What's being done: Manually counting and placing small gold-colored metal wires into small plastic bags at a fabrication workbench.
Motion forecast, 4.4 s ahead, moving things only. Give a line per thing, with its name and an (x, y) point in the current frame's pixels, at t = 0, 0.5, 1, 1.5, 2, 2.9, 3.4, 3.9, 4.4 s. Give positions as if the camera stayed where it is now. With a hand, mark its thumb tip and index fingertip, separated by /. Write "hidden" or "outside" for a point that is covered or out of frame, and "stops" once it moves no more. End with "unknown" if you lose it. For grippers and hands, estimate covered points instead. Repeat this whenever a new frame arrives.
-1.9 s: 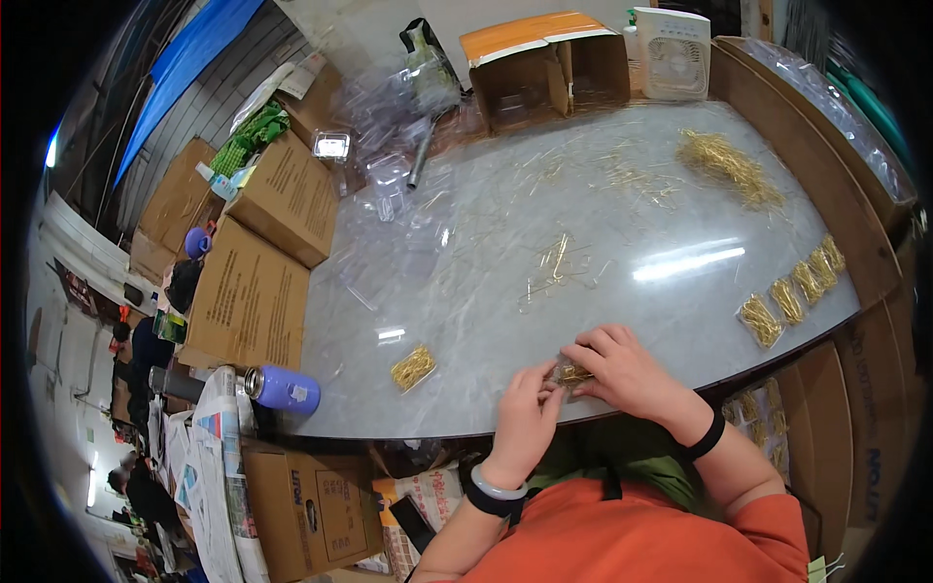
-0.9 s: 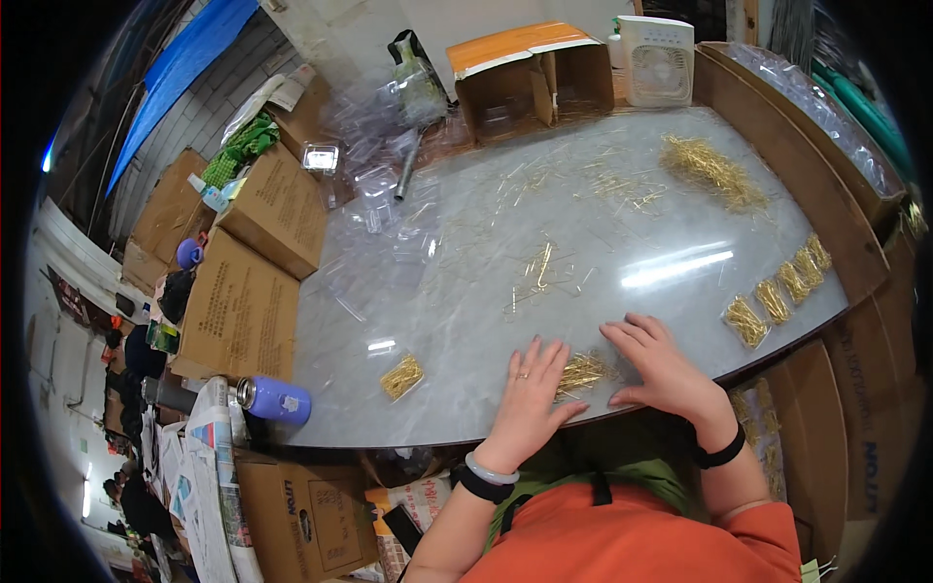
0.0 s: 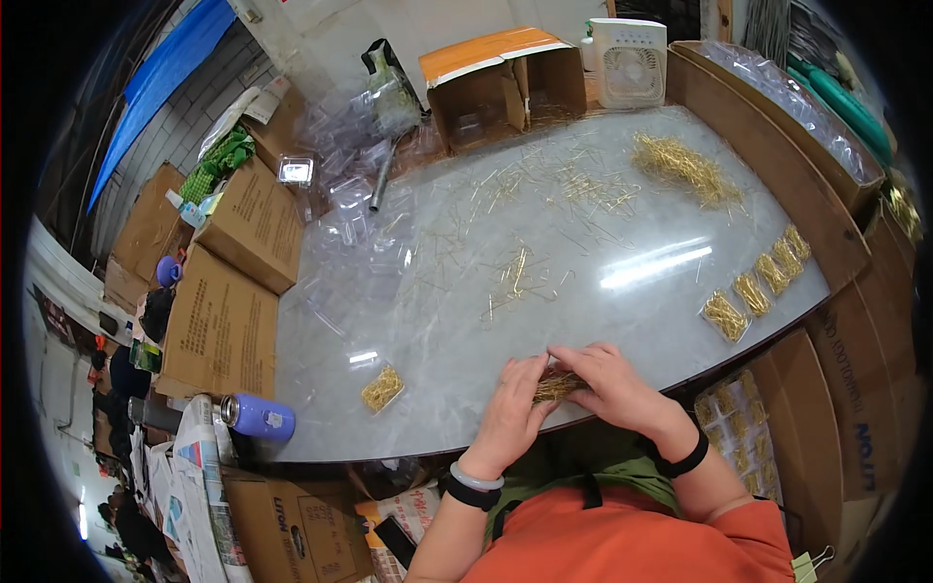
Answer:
clear plastic tray: hidden hidden hidden hidden hidden hidden (537, 480) (517, 461) (520, 401)
bunch of gold wires: (555, 385) (555, 382) (543, 391) (531, 392) (534, 383) (541, 367) (539, 371) (517, 439) (520, 401)
left hand: (550, 402)/(544, 355) (549, 404)/(550, 356) (539, 400)/(536, 359) (536, 408)/(517, 364) (536, 408)/(516, 363) (285, 379)/(279, 376) (521, 471)/(524, 461) (492, 449)/(519, 440) (493, 383)/(500, 367)
right hand: (576, 393)/(556, 346) (565, 391)/(571, 331) (543, 419)/(533, 354) (557, 393)/(534, 360) (561, 395)/(538, 361) (568, 369)/(550, 338) (560, 376)/(545, 349) (550, 436)/(516, 417) (541, 408)/(516, 388)

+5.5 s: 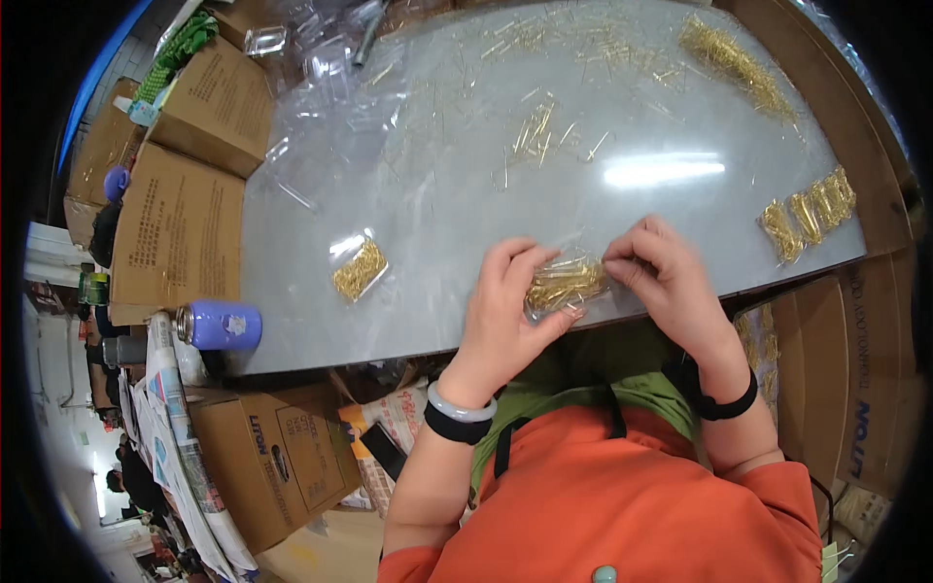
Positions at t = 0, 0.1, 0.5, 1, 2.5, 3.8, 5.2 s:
bunch of gold wires: (566, 283) (561, 282) (552, 282) (567, 285) (554, 278) (586, 283) (557, 273)
left hand: (571, 313)/(550, 250) (571, 310)/(548, 248) (569, 313)/(541, 256) (573, 313)/(546, 254) (557, 306)/(506, 235) (580, 307)/(567, 247) (562, 309)/(535, 248)
right hand: (614, 265)/(615, 258) (599, 253)/(599, 246) (593, 290)/(586, 257) (609, 237)/(614, 232) (579, 253)/(579, 225) (594, 236)/(600, 234) (546, 126)/(534, 94)

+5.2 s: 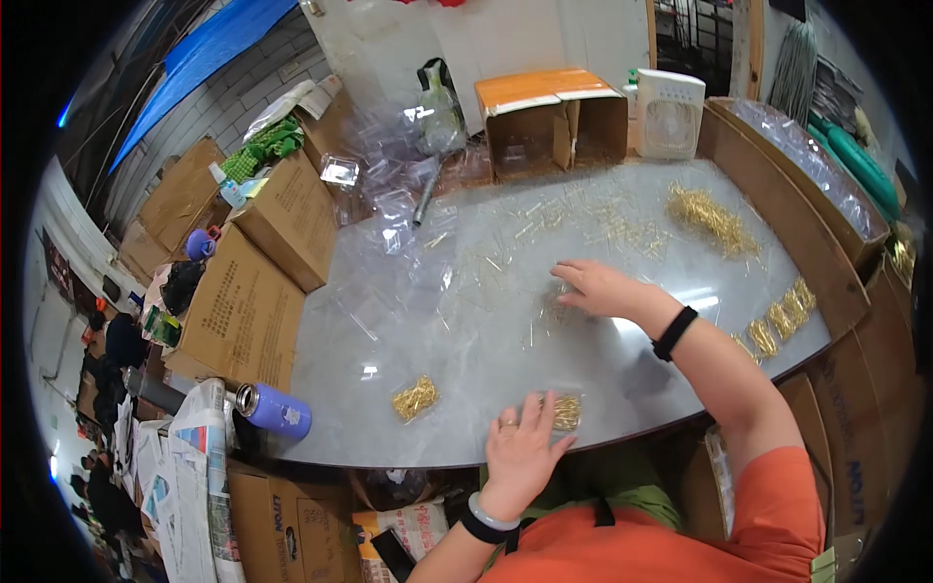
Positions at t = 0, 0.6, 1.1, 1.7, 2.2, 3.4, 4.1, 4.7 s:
clear plastic tray: (561, 411) (483, 383) stops
bunch of gold wires: (564, 411) (484, 383) stops
small bunch of loose gold wires: (555, 308) (560, 386) (586, 390) (586, 400) (579, 397) (596, 416) (573, 418) (567, 419)
left hand: (567, 438)/(549, 394) (546, 445)/(539, 421) (553, 420)/(523, 387) (591, 425)/(580, 369) (570, 411)/(564, 379) (593, 425)/(587, 405) (576, 438)/(546, 394) (570, 434)/(544, 379)
right hand: (561, 301)/(553, 274) (571, 401)/(554, 377) (634, 407)/(631, 382) (600, 417)/(595, 374) (606, 412)/(598, 377) (484, 292)/(483, 266) (607, 380)/(615, 336) (597, 412)/(573, 398)

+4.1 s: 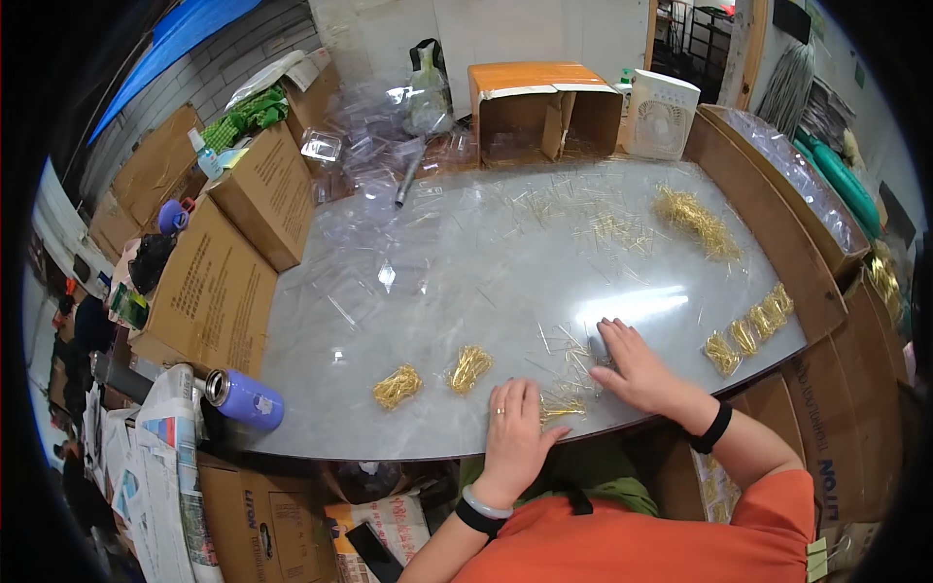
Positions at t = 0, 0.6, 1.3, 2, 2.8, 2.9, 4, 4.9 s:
clear plastic tray: (468, 369) (468, 369) (468, 369) (468, 369) (468, 369) (468, 369) (468, 369) (515, 479)
bunch of gold wires: (468, 369) (468, 369) (468, 369) (468, 369) (468, 369) (468, 369) (468, 369) (515, 479)
left hand: (562, 429)/(533, 383) (555, 424)/(530, 368) (568, 412)/(565, 370) (558, 424)/(542, 356) (527, 405)/(527, 398) (531, 402)/(531, 394) (546, 413)/(536, 375) (477, 494)/(481, 500)
right hand: (593, 371)/(601, 328) (584, 402)/(561, 387) (589, 421)/(581, 382) (568, 428)/(556, 380) (574, 416)/(563, 388) (574, 416)/(563, 385) (571, 415)/(556, 386) (571, 415)/(554, 391)

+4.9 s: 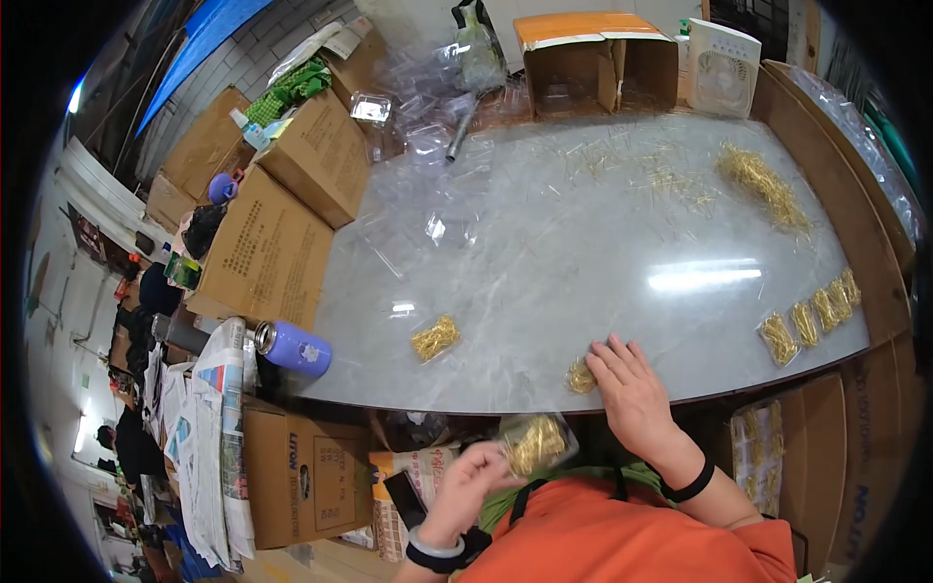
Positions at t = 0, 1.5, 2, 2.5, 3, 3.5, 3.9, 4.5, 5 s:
clear plastic tray: (536, 445) (581, 369) (578, 371) (583, 366) (582, 367) (582, 367) (573, 370) (556, 378) (561, 372)
left hand: (501, 454)/(505, 461) (581, 379)/(557, 340) (576, 387)/(563, 347) (577, 387)/(567, 346) (575, 387)/(568, 347) (572, 388)/(567, 348) (570, 388)/(560, 342) (510, 401)/(509, 326) (557, 405)/(532, 359)
right hand: (610, 383)/(594, 355) (595, 375)/(589, 332) (599, 378)/(589, 344) (613, 354)/(609, 338) (618, 360)/(617, 353) (593, 377)/(593, 343) (576, 398)/(576, 350) (553, 416)/(556, 364) (575, 392)/(568, 350)

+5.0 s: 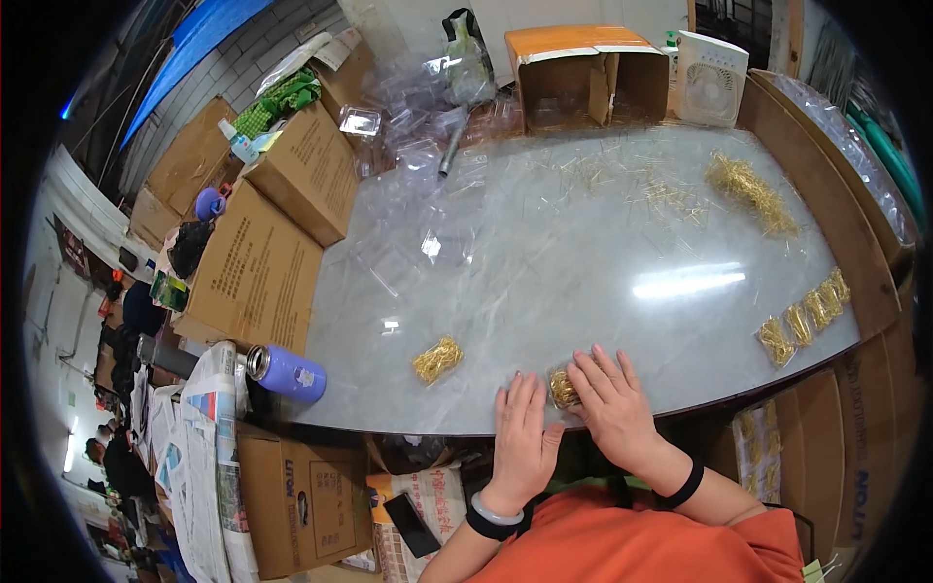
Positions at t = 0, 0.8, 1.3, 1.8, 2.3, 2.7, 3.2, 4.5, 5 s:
clear plastic tray: (569, 389) (581, 384) (588, 382) (593, 381) (590, 390) (513, 374) (484, 376) (444, 357) (444, 357)
clear plastic tray filled with gold wires: (436, 359) (436, 359) (436, 359) (436, 359) (436, 359) (436, 359) (428, 348) (405, 338) (405, 338)
scattered thin gold wires: (588, 172) (588, 172) (588, 172) (588, 172) (588, 172) (588, 172) (580, 188) (591, 349) (622, 374)
left hand: (567, 422)/(538, 377) (586, 432)/(564, 386) (590, 418)/(570, 362) (585, 406)/(576, 358) (581, 407)/(583, 367) (515, 400)/(505, 366) (487, 403)/(477, 367) (588, 397)/(552, 339) (606, 403)/(598, 348)
right hand: (580, 408)/(574, 366) (582, 412)/(592, 353) (592, 409)/(598, 347) (603, 398)/(598, 346) (596, 412)/(596, 363) (578, 348)/(570, 288) (549, 194)/(561, 165) (614, 381)/(609, 340) (639, 389)/(644, 363)

